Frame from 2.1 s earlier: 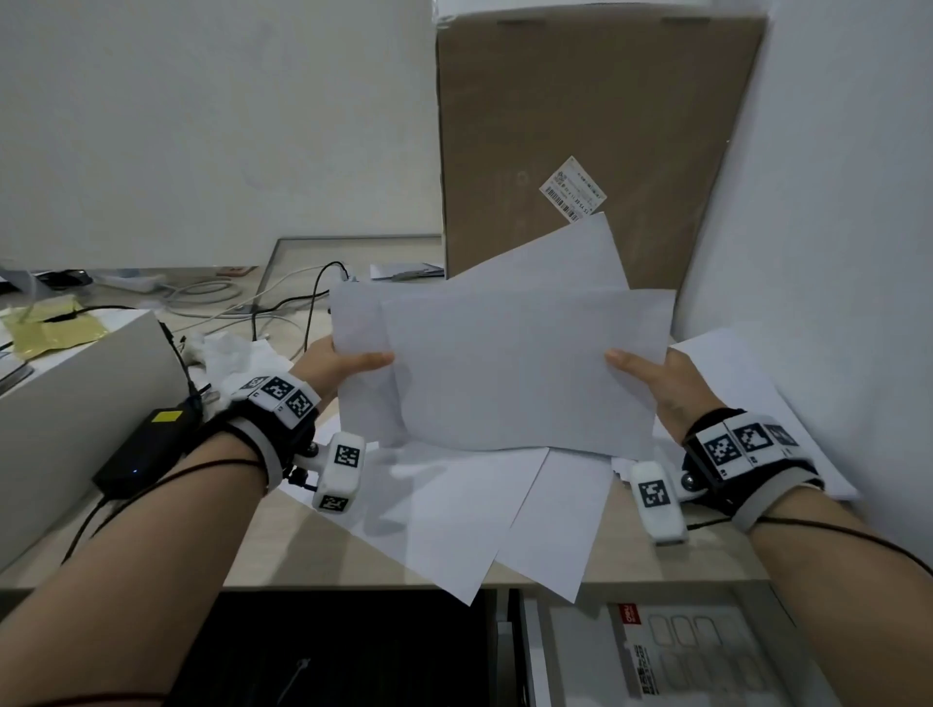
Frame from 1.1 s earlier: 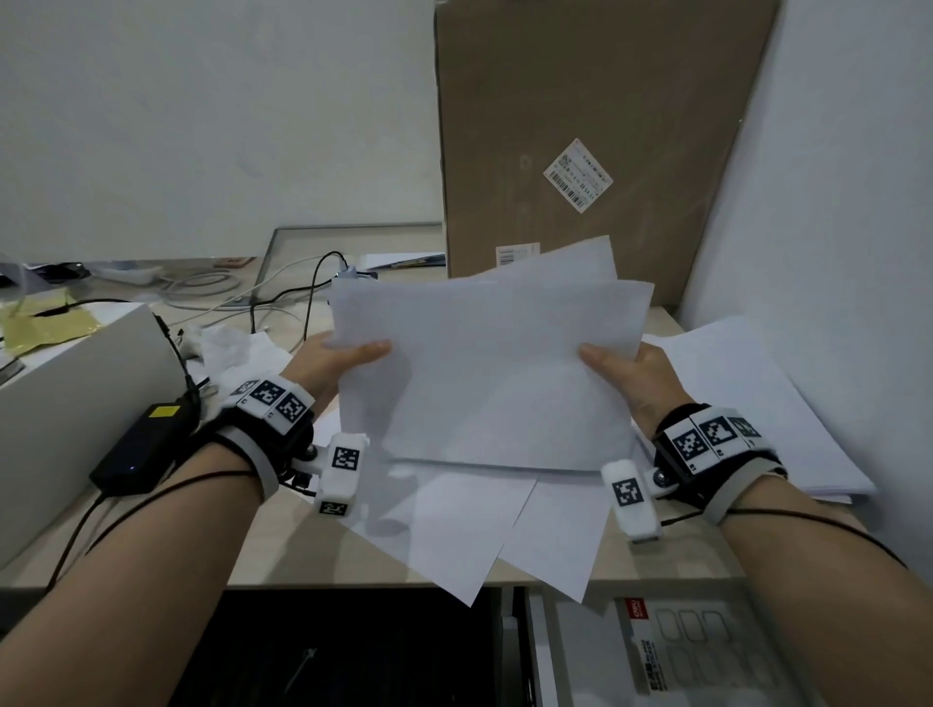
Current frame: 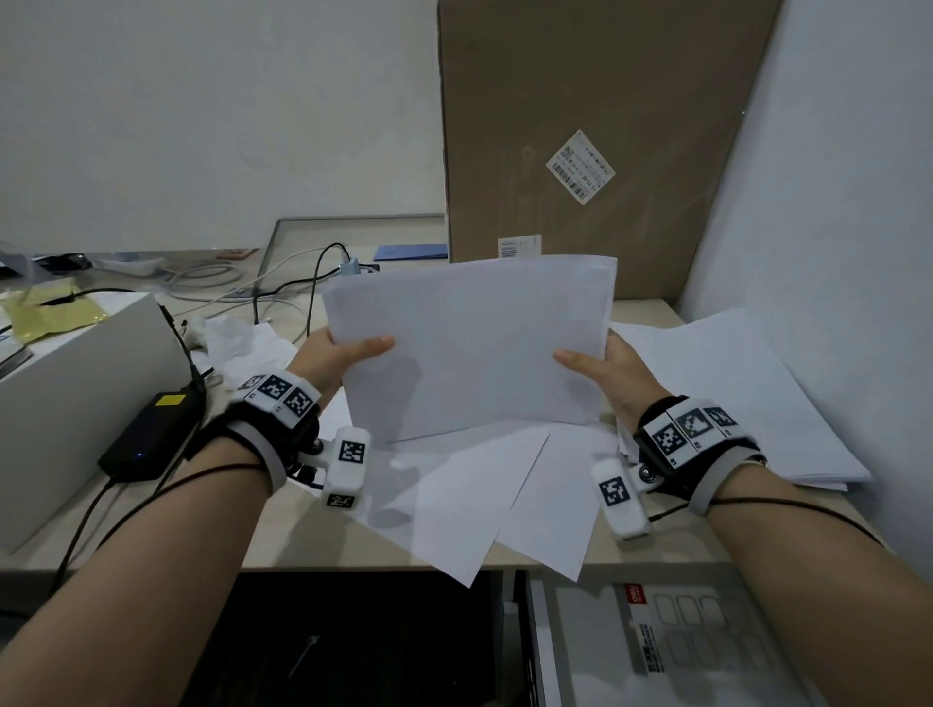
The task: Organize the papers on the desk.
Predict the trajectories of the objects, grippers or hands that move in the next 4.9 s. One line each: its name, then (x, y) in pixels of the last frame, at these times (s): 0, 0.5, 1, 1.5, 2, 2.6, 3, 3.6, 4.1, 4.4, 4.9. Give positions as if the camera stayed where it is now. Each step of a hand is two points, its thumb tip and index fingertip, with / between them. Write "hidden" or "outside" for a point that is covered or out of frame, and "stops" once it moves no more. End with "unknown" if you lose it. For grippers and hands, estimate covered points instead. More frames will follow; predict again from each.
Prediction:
bunch of white paper sheets: (472, 347) (488, 352) (725, 409) (789, 447) (892, 544) (892, 544) (892, 544) (892, 544) hidden hidden hidden
few loose white sheets: (464, 488) (464, 488) (464, 488) (460, 491) (506, 509) (512, 518) (476, 532) (601, 491) (743, 447) (750, 419) hidden
stack of white paper: (736, 391) (736, 391) (736, 391) (736, 391) (736, 391) (736, 391) (736, 391) (736, 391) (736, 391) (704, 401) (694, 392)
left hand: (392, 343)/(388, 325) (403, 348)/(386, 338) (459, 385)/(450, 369) (416, 457)/(401, 440) (458, 476)/(440, 457) (603, 593)/(580, 493) (541, 497)/(535, 496) (458, 484)/(494, 449) (612, 453)/(618, 448) (613, 426)/(604, 427) (655, 404)/(638, 413)
right hand: (553, 348)/(568, 327) (587, 360)/(578, 351) (785, 443)/(809, 457) (768, 466)/(797, 450) (599, 555)/(611, 482) (681, 541)/(672, 531) (673, 515)/(664, 551) (638, 468)/(649, 463) (756, 474)/(742, 484) (822, 466)/(807, 446) (806, 484)/(780, 453)

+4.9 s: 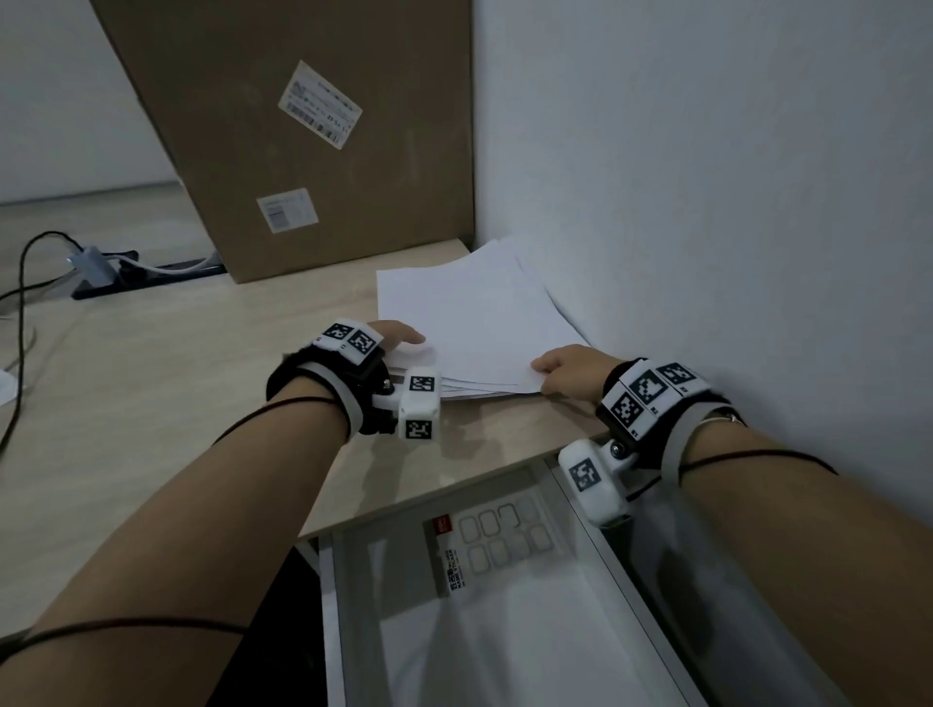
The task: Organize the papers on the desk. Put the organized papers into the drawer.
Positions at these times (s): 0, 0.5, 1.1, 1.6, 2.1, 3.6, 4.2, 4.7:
stack of white paper: (474, 325) (449, 347) (333, 526) (342, 597) (432, 510) (189, 377) (193, 332) (202, 367)
left hand: (420, 346)/(405, 359) (408, 374)/(390, 385) (308, 451)/(308, 477) (365, 521)/(380, 538) (291, 399)/(314, 410) (171, 352)/(162, 306) (174, 298)/(162, 293) (190, 340)/(175, 331)
right hand: (548, 388)/(535, 364) (548, 403)/(520, 382) (464, 473)/(480, 452) (562, 463)/(543, 467) (522, 489)/(515, 471) (403, 334)/(421, 291) (393, 291)/(408, 274) (385, 333)/(409, 312)

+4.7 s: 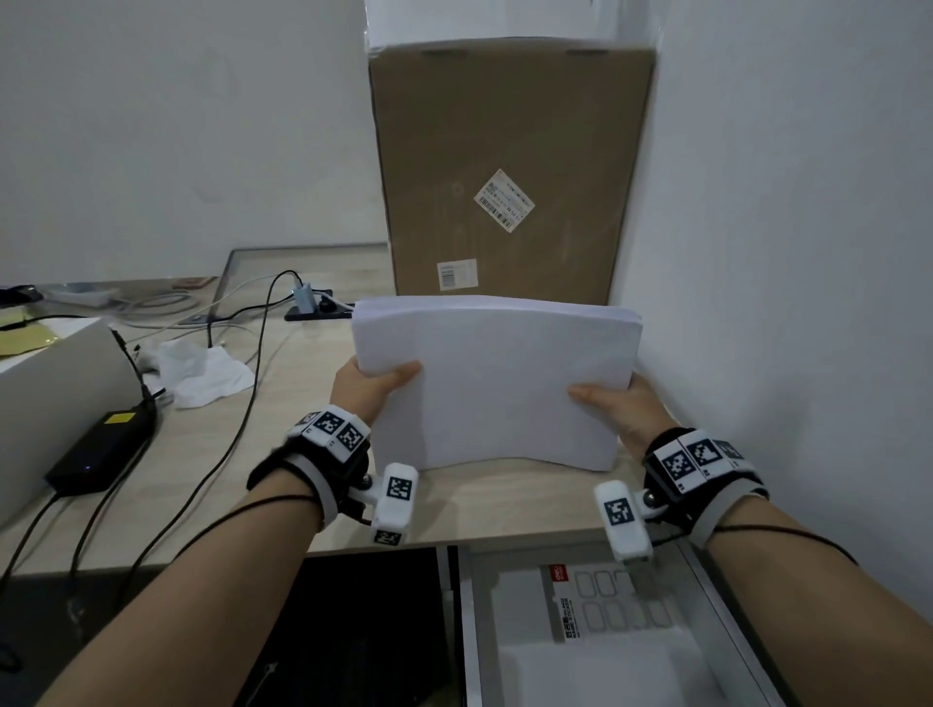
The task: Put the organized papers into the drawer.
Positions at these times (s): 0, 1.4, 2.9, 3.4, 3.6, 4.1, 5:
stack of white paper: (496, 382) (520, 355) (516, 317) (526, 334) (489, 366) (474, 369) (459, 369)
left hand: (425, 364)/(401, 355) (474, 368)/(475, 354) (415, 339)/(375, 336) (441, 397)/(435, 362) (390, 402)/(385, 371) (391, 375)/(383, 352) (382, 349)/(374, 328)
right hand: (563, 383)/(573, 370) (572, 416)/(569, 398) (549, 364)/(551, 349) (543, 393)/(543, 373) (602, 395)/(598, 374) (558, 403)/(556, 375) (531, 355)/(563, 314)

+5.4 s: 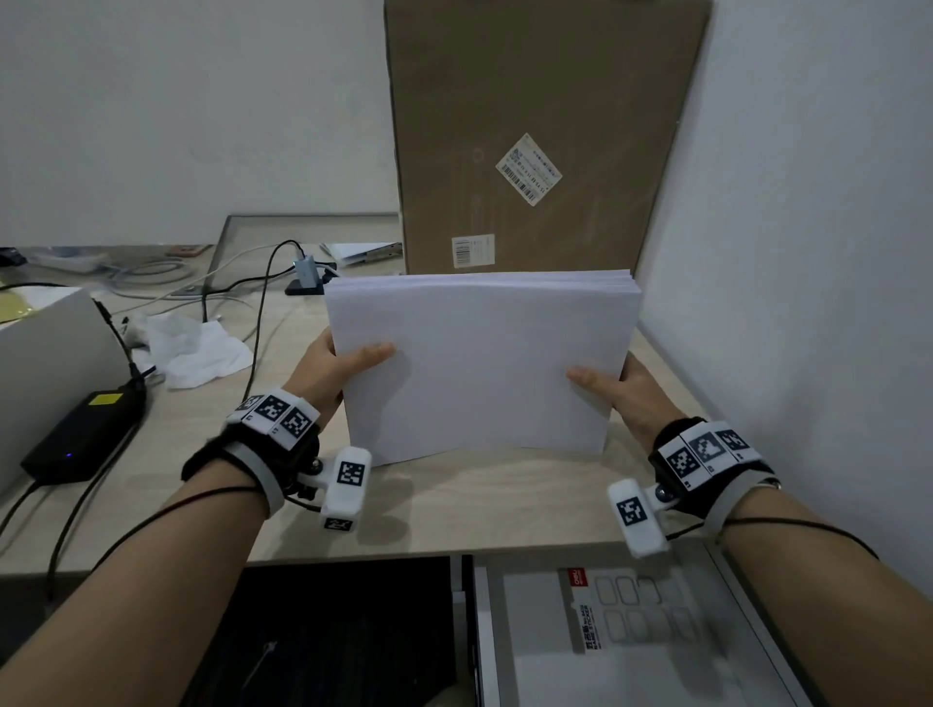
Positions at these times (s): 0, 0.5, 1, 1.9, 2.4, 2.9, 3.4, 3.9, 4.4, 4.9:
stack of white paper: (481, 363) (473, 359) (472, 363) (551, 354) (508, 377) (498, 320) (496, 329) (486, 333) (507, 380) outside
left hand: (395, 347)/(388, 321) (392, 343)/(386, 323) (390, 349)/(373, 340) (491, 379)/(481, 345) (434, 390)/(430, 340) (455, 327)/(437, 306) (451, 342)/(433, 332) (448, 353)/(427, 344) (457, 378)/(438, 375) (562, 587)/(513, 572)
right hand: (568, 366)/(577, 342) (556, 363)/(581, 332) (555, 382)/(559, 363) (597, 408)/(596, 387) (576, 398)/(560, 378) (540, 373)/(558, 345) (542, 361)/(569, 330) (526, 385)/(558, 349) (581, 432)/(584, 398) (786, 690)/(763, 611)

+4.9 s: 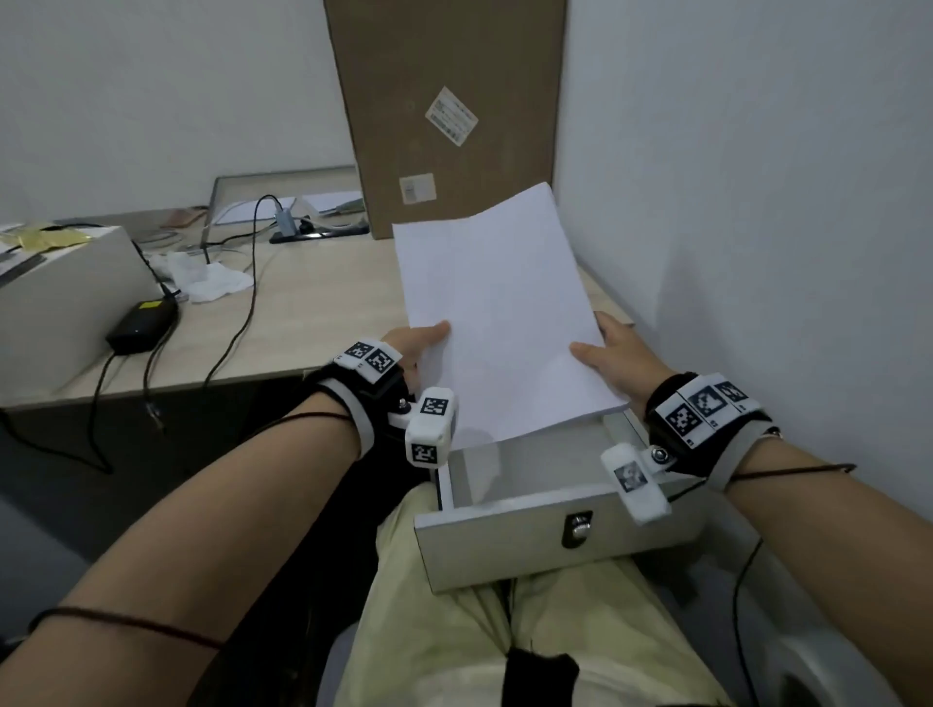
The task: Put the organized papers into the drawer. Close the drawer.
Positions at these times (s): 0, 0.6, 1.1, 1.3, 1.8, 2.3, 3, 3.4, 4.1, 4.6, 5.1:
stack of white paper: (503, 321) (547, 429) (539, 451) (529, 437) (519, 422) (517, 427) (508, 419) (508, 419) hidden hidden hidden
white desk drawer: (547, 488) (547, 488) (547, 488) (547, 488) (547, 488) (547, 488) (547, 488) (549, 463) (533, 402) (525, 402) (526, 400)
left hand: (459, 325)/(442, 348) (474, 456)/(486, 451) (466, 460)/(474, 462) (467, 452)/(473, 455) (472, 437)/(476, 451) (462, 417)/(445, 420) (446, 413)/(449, 415) (418, 397)/(426, 400) (397, 349)/(397, 342) (388, 340)/(393, 336) (389, 343)/(396, 338)
right hand: (570, 343)/(567, 319) (616, 429)/(603, 414) (602, 437)/(603, 444) (615, 437)/(615, 442) (594, 446)/(590, 449) (602, 479)/(597, 469) (584, 462)/(599, 482) (564, 488)/(574, 515) (510, 381)/(522, 386) (506, 366)/(517, 371) (510, 363)/(518, 374)

